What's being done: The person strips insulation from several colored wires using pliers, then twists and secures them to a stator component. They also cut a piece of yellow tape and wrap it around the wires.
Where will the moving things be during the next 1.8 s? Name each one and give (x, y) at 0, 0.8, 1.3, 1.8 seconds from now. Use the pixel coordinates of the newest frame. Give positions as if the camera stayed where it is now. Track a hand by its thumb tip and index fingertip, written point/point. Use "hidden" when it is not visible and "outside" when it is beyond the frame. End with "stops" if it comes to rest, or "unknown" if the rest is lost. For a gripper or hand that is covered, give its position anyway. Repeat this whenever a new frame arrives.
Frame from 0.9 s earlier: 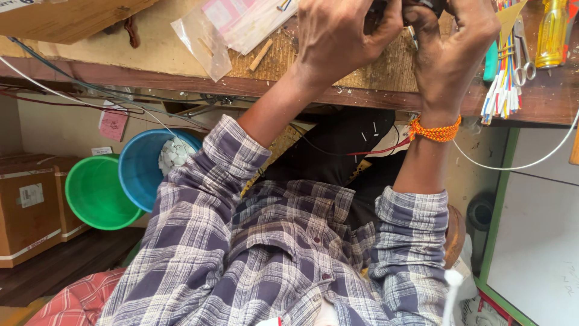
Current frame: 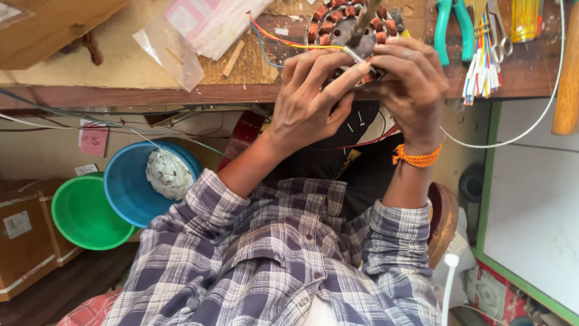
round stator with copper coils: (353, 38) (356, 48) (352, 48) (363, 53)
red, yellow and blue wires with white sleeves: (317, 47) (350, 62) (331, 60) (292, 40)
left hand: (352, 92)/(364, 67) (345, 90)/(348, 74) (350, 83)/(348, 72) (356, 85)/(352, 73)
right hand: (360, 78)/(377, 53) (426, 139)/(421, 126) (430, 165)/(423, 149) (430, 163)/(419, 147)

